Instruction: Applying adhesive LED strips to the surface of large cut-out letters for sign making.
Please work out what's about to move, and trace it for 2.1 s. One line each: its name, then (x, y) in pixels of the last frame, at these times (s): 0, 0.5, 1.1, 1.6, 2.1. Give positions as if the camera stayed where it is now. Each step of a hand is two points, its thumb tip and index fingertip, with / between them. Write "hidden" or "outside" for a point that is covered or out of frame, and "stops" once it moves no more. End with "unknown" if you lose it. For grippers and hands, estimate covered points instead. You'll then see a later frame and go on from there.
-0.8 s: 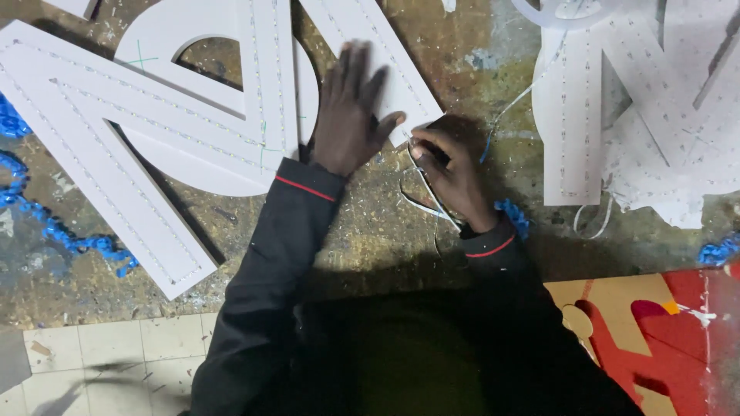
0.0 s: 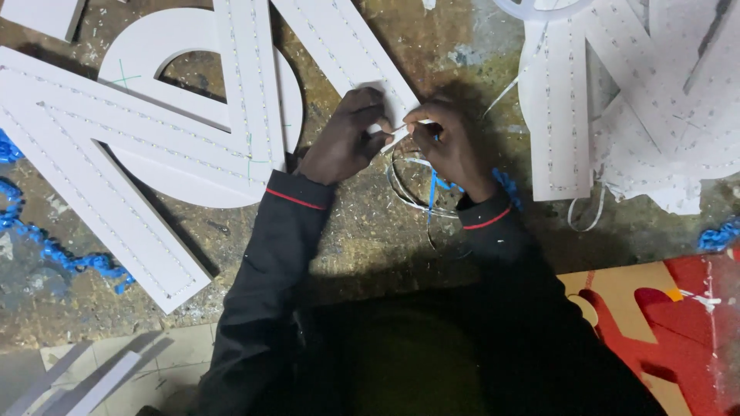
white LED strip with blue backing: (414, 185) (415, 175) (415, 173) (414, 172) (420, 169)
left hand: (395, 136)/(391, 124) (383, 125)/(395, 119) (390, 123)/(392, 114) (389, 126)/(391, 109) (387, 134)/(396, 117)
right hand: (415, 124)/(403, 122) (406, 116)/(397, 114) (398, 123)/(398, 114) (395, 121)/(403, 115) (441, 98)/(436, 101)

